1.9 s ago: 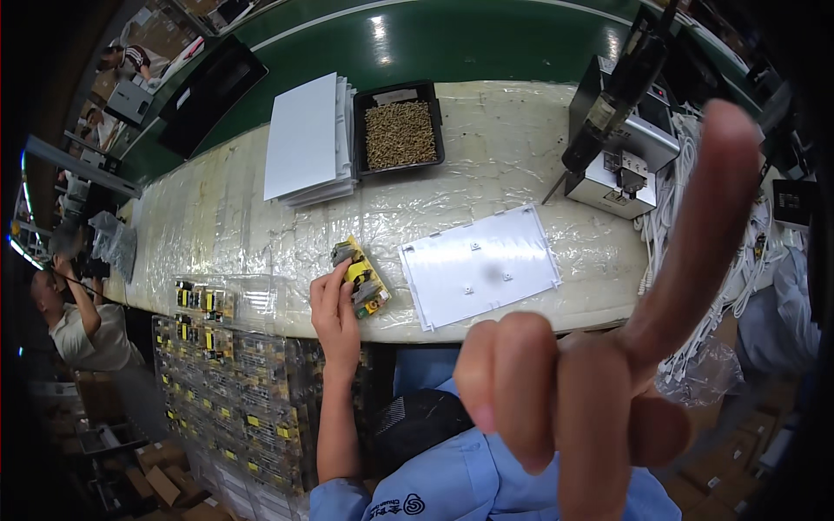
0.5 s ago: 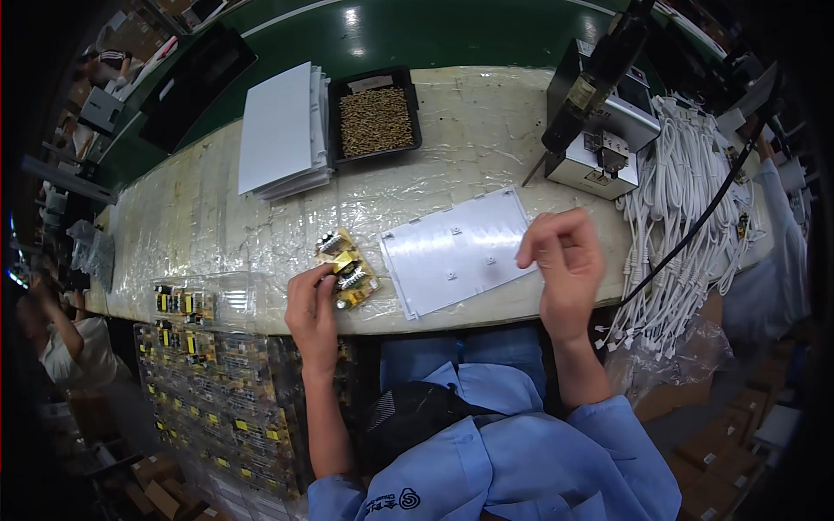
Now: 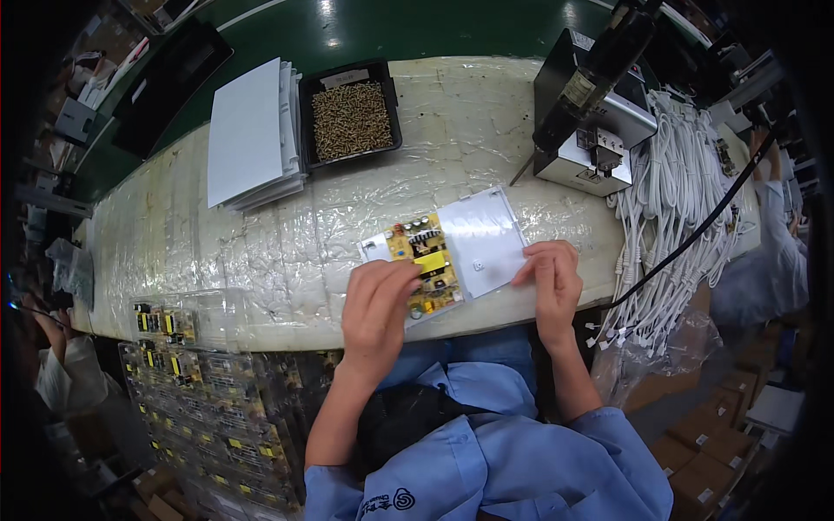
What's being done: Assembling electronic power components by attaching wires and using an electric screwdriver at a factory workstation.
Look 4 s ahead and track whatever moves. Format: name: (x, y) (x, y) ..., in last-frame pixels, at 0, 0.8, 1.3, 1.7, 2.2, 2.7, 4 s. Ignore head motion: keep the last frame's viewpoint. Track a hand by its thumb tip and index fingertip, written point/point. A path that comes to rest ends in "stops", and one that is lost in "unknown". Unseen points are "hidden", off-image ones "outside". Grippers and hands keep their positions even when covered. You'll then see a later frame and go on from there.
yellow circuit board: (425, 267) (465, 223) (443, 245) (453, 248) (457, 247) (479, 238) hidden
white plastic base plate: (450, 254) (440, 258) (437, 251) (445, 249) (453, 247) (491, 239) hidden
black electric screwdriver: (589, 81) (589, 81) (589, 81) (589, 81) (589, 81) (587, 73) (684, 201)
left hand: (411, 283)/(413, 270) (428, 304)/(398, 234) (420, 292)/(403, 208) (423, 285)/(415, 220) (434, 279)/(420, 221) (455, 273)/(442, 212) unknown
right hand: (526, 262)/(527, 249) (493, 265)/(497, 202) (478, 272)/(461, 219) (487, 272)/(474, 218) (599, 161)/(622, 112) (607, 57)/(598, 45) (665, 168)/(660, 142)

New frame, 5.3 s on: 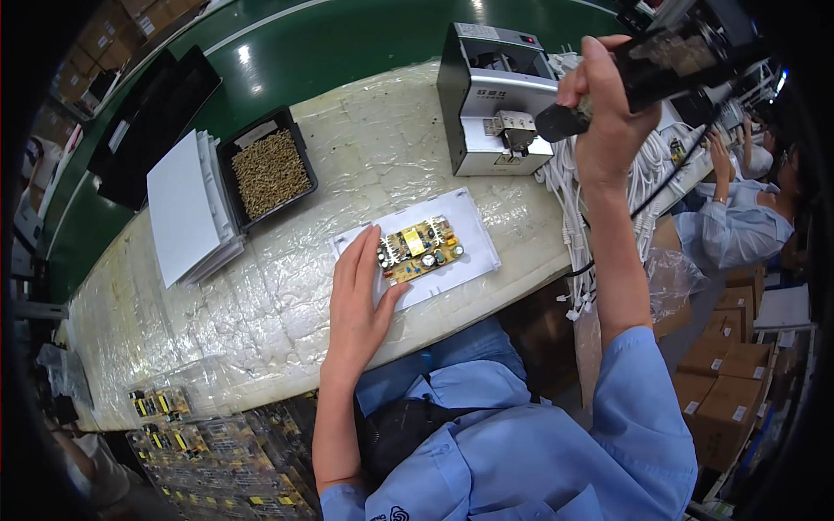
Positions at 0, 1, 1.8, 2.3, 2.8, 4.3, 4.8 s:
yellow circuit board: (418, 249) (396, 261) (414, 261) (433, 268) (415, 266) stops
white plastic base plate: (417, 250) (389, 267) (408, 263) (424, 268) (403, 266) stops
black electric screwdriver: (632, 81) (502, 199) (642, 130) (609, 142) (525, 162) (566, 218) (565, 223)
left hand: (404, 287)/(376, 230) (380, 295)/(356, 244) (394, 295)/(372, 246) (413, 303)/(392, 255) (394, 297)/(375, 250) (390, 307)/(383, 299) (408, 319)/(402, 305)
right hand: (587, 47)/(588, 40) (378, 215)/(394, 182) (609, 77)/(613, 68) (545, 99)/(546, 89) (418, 144)/(436, 124) (565, 160)/(520, 122) (490, 238)/(483, 183)

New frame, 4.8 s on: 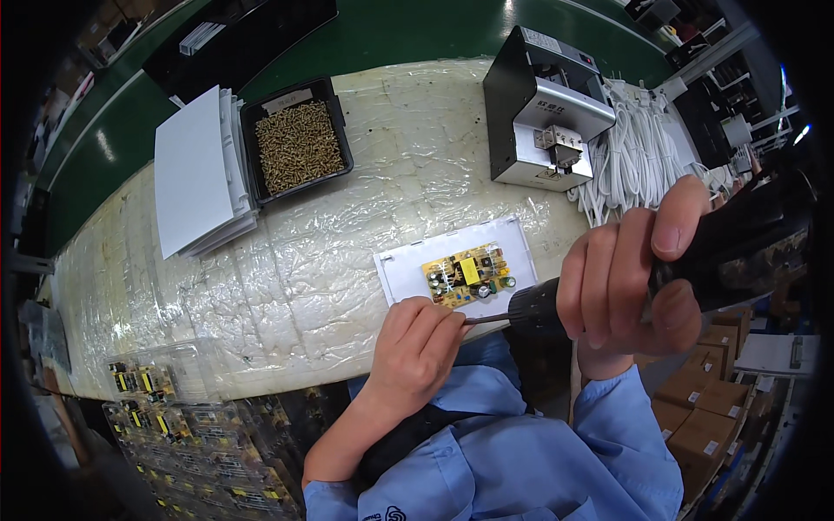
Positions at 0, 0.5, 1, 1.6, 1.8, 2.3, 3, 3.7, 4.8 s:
yellow circuit board: (468, 276) (468, 276) (468, 272) (462, 269) (461, 269) (459, 270) (486, 262) (483, 265) (469, 266)
white plastic base plate: (456, 274) (456, 274) (455, 271) (447, 267) (445, 267) (444, 270) (484, 264) (483, 268) (474, 272)
black electric screwdriver: (671, 267) (658, 235) (647, 199) (618, 192) (610, 197) (602, 232) (497, 38) (520, 87) (520, 87)
bundled white power cord: hidden hidden hidden hidden hidden hidden hidden (665, 201) (602, 301)
left hand: (460, 329)/(460, 315) (461, 315)/(461, 305) (459, 314)/(437, 241) (440, 300)/(419, 233) (437, 296)/(418, 231) (426, 292)/(413, 233) (496, 292)/(486, 236) (501, 297)/(493, 240) (497, 301)/(489, 251)
right hand: (685, 291)/(670, 233) (702, 208)/(670, 158) (622, 164)/(605, 126) (517, 143)/(526, 125) (492, 149)/(509, 128) (433, 224)/(475, 213) (550, 68)/(586, 29) (680, 197)/(684, 194) (596, 324)/(602, 297)

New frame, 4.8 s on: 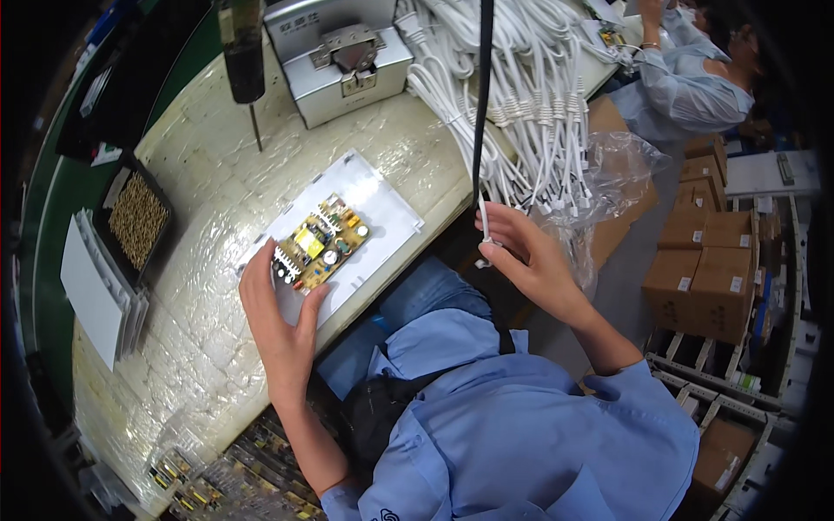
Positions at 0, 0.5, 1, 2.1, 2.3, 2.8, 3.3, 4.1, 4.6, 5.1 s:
yellow circuit board: (319, 244) (337, 250) (337, 250) (330, 266) (327, 277) (328, 276) (325, 269) hidden outside hidden
white plastic base plate: (334, 244) (330, 262) (330, 262) (325, 270) (320, 280) (321, 280) (321, 275) (776, 117) outside hidden
bundled white power cord: (485, 215) (454, 309) (321, 364) (359, 267) (363, 266) (364, 271) (396, 280) (625, 159) hidden hidden
left hand: (322, 287)/(269, 245) (307, 347)/(256, 316) (305, 407)/(307, 398) (270, 336)/(229, 294) (265, 339)/(226, 295) (260, 332)/(225, 290) (268, 344)/(228, 304) (232, 331)/(216, 302) (216, 360)/(202, 335) (114, 383)/(95, 374)
right hand: (487, 250)/(485, 208) (462, 308)/(465, 274) (336, 384)/(317, 323) (294, 247)/(283, 240) (295, 253)/(280, 246) (292, 256)/(278, 250) (301, 261)/(289, 257) unknown

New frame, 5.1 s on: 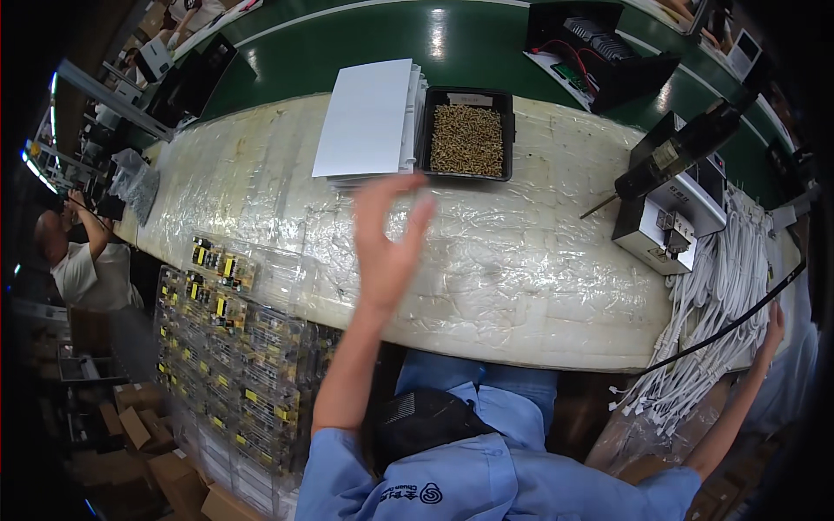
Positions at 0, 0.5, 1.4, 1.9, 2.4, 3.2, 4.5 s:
white plastic base plate: (364, 119) (329, 97) (517, 292) (520, 290) (514, 295) (506, 277) (506, 273)
yellow circuit board: (228, 310) (228, 310) (228, 310) (225, 316) (375, 304) (510, 292) (512, 272)
left hand: (440, 208)/(418, 178) (345, 137)/(310, 109) (239, 382)/(236, 365) (212, 340)/(210, 338) (338, 346)/(328, 339) (488, 311)/(499, 260) (498, 298)/(505, 247)
right hand: (787, 315)/(787, 308) (687, 399)/(695, 385) (524, 363)/(525, 336) (541, 356)/(542, 332) (515, 367)/(523, 345) (543, 326)/(548, 303) (558, 300)/(558, 281)

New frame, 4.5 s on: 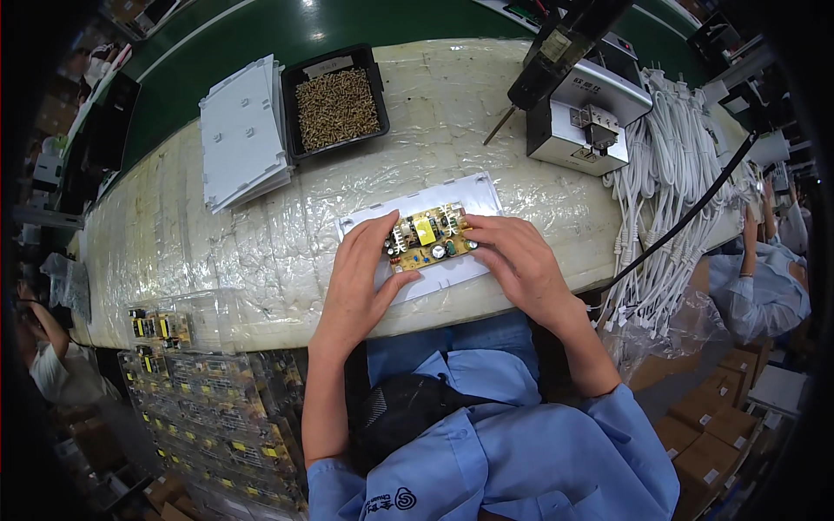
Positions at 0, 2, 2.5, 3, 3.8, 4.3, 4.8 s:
black electric screwdriver: (560, 46) (560, 46) (560, 46) (557, 38) (735, 143) (703, 178) (648, 171)
white plastic base plate: (422, 238) (440, 234) (437, 232) (437, 227) (460, 214) stops
yellow circuit board: (429, 236) (441, 230) (440, 230) (438, 226) (459, 213) stops

